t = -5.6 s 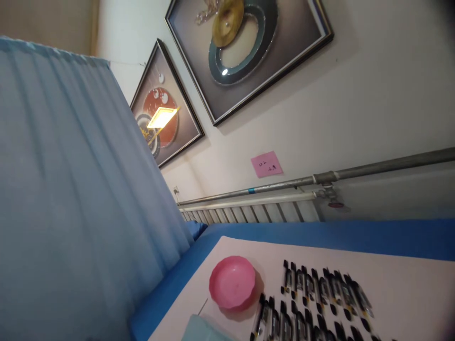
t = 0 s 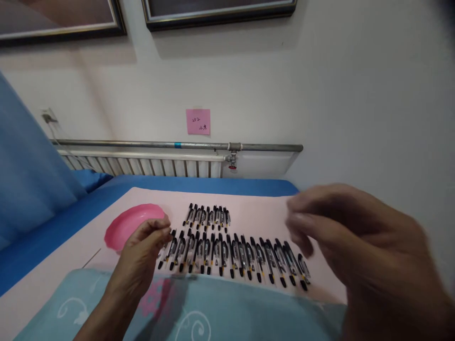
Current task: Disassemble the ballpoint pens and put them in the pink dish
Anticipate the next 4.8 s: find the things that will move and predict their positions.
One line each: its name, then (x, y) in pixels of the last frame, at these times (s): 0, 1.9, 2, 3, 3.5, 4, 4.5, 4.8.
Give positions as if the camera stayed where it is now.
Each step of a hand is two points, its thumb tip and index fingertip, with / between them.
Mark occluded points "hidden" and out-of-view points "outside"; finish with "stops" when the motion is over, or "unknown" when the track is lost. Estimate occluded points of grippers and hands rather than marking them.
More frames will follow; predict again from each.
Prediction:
clear pen barrel with black grip: (188, 214) (188, 214) (188, 214) (197, 198) (216, 201) (214, 202) (201, 215) (198, 215)
thin black ink refill: hidden hidden hidden hidden (188, 210) (187, 210) (185, 192) (183, 189)
left hand: (171, 226)/(162, 223) (186, 198)/(176, 181) (187, 200)/(185, 192) (193, 205)/(193, 200) (184, 210)/(185, 211) (184, 216)/(183, 217) (185, 194)/(186, 189) (183, 193)/(183, 187)
right hand: (297, 211)/(298, 214) (227, 192)/(233, 169) (225, 192)/(231, 170) (210, 200)/(209, 198) (214, 194)/(217, 202) (211, 197)/(214, 202) (197, 215)/(195, 216) (195, 218)/(193, 219)

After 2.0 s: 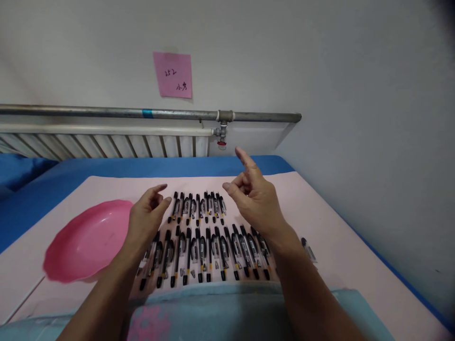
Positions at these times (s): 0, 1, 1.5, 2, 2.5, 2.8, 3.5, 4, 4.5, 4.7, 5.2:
clear pen barrel with black grip: (173, 207) (184, 189) (213, 195) (210, 196) (193, 216) (188, 217) stops
thin black ink refill: hidden hidden (173, 203) (172, 204) (165, 186) (161, 182) (159, 179) stops
left hand: (169, 197)/(166, 184) (179, 200)/(179, 193) (168, 205)/(169, 205) (168, 212)/(167, 213) (166, 189)/(166, 180) (162, 187)/(161, 179) (162, 186)/(160, 178) (162, 186)/(160, 178) (163, 185)/(161, 179) (162, 185)/(160, 179) (161, 184)/(157, 178)
right hand: (229, 184)/(236, 150) (204, 195)/(202, 190) (209, 187)/(214, 196) (206, 191)/(210, 197) (188, 218)/(184, 219) (185, 224)/(182, 225) (185, 223)/(183, 226) (185, 223)/(183, 225) stops

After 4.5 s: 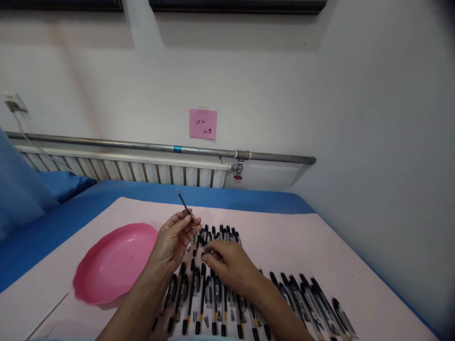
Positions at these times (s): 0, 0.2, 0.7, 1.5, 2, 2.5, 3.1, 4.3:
clear pen barrel with black grip: (208, 250) (208, 250) (209, 250) (215, 242) (217, 241) (212, 250) (210, 248) (205, 242)
thin black ink refill: (187, 209) (186, 210) (185, 210) (208, 223) (215, 235) hidden hidden hidden
small silver pen tip: (188, 249) (188, 249) (188, 249) (188, 249) (193, 234) (198, 222) (199, 220) (192, 221)
left hand: (190, 217)/(189, 211) (189, 216)/(188, 210) (189, 216)/(186, 210) (193, 218)/(194, 218) (190, 246)/(188, 249) (194, 224)/(197, 221) (196, 222)/(198, 217) (193, 219)/(191, 219)
right hand: (207, 256)/(205, 259) (206, 256)/(206, 259) (207, 255)/(204, 258) (210, 245)/(213, 252) (213, 242)/(215, 250) (208, 253)/(212, 259) (209, 254)/(215, 261) (207, 250)/(209, 244)

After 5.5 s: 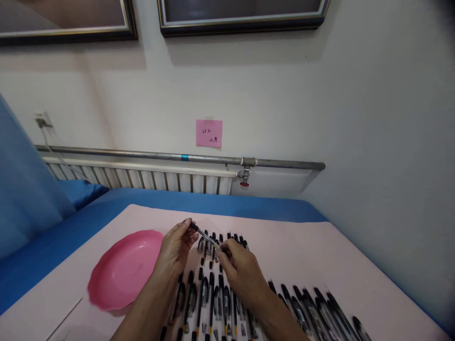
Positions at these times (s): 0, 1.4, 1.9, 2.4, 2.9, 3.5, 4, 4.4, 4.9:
clear pen barrel with black grip: (211, 241) (225, 237) (223, 238) (214, 245) (213, 244) (169, 236) (149, 257) (135, 272) (135, 272)
small silver pen tip: (191, 224) (209, 214) (207, 215) (196, 226) hidden hidden hidden hidden hidden
clear pen cap with black clip: hidden hidden (195, 235) (186, 219) (190, 220) (163, 212) (154, 235) (148, 251) (148, 251)
clear pen barrel with black grip: hidden (203, 247) (203, 247) (203, 247) (203, 247) (203, 247) (203, 247) (206, 245) (246, 238)
left hand: (188, 221)/(189, 220) (202, 246)/(206, 249) (198, 239)/(197, 236) (187, 224)/(186, 221) (191, 226)/(188, 222) (170, 221)/(168, 219) unknown
right hand: (219, 250)/(220, 257) (228, 243)/(228, 247) (227, 245)/(226, 250) (220, 252)/(220, 260) (221, 252)/(221, 259) (213, 255)/(209, 246) (233, 245)/(226, 245) (238, 242)/(233, 243) (237, 238)/(236, 247)

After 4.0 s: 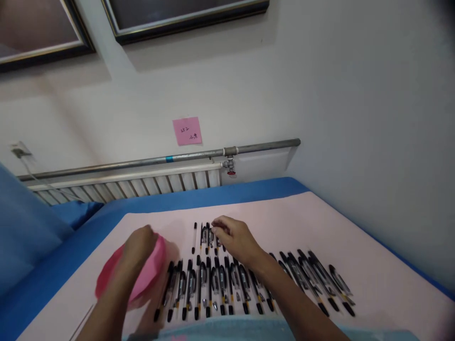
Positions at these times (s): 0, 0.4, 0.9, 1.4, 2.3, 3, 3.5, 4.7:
clear pen barrel with black grip: (146, 255) (136, 271) stops
clear pen cap with black clip: (148, 235) (146, 250) stops
clear pen barrel with black grip: (194, 238) (198, 234) (223, 218) (222, 220) (205, 237) (211, 230) (215, 226) (211, 235)
thin black ink refill: (201, 236) (201, 236) (201, 234) (201, 232) (186, 210) (210, 225) (214, 223) hidden
right hand: (216, 227)/(211, 229) (220, 224)/(216, 226) (220, 221)/(221, 229) (219, 221)/(223, 228) (206, 244)/(208, 248) (211, 233)/(213, 239) (213, 230)/(214, 235) (213, 240)/(213, 245)

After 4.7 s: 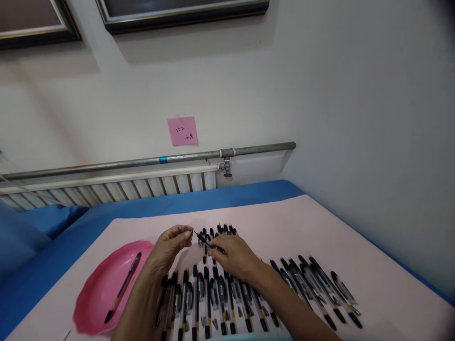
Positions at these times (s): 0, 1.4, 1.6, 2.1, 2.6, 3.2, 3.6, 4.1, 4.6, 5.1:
clear pen barrel with black grip: (210, 245) (208, 241) (208, 242) (209, 240) (205, 236) (204, 236) (204, 236) (218, 232) (213, 236) (205, 244)
small silver pen tip: (191, 230) (193, 226) (194, 227) (191, 227) (186, 224) (184, 224) (183, 224) (206, 213) (199, 219) hidden
clear pen cap with black clip: (200, 241) (200, 241) (200, 241) (200, 241) (200, 241) (200, 241) (200, 241) (194, 235) (188, 231) (183, 224)
left hand: (190, 232)/(191, 228) (193, 225)/(191, 219) (193, 225)/(192, 224) (190, 226)/(190, 225) (184, 224)/(184, 222) (183, 224)/(182, 223) (183, 223)/(182, 223) (200, 239)/(205, 236) (188, 234)/(188, 230) (183, 226)/(182, 219)
right hand: (212, 249)/(212, 254) (210, 243)/(208, 246) (211, 243)/(208, 246) (207, 245)/(207, 242) (211, 243)/(212, 246) (212, 243)/(212, 244) (212, 242)/(213, 247) (221, 234)/(219, 238) (217, 239)/(214, 243) (211, 247)/(210, 252)

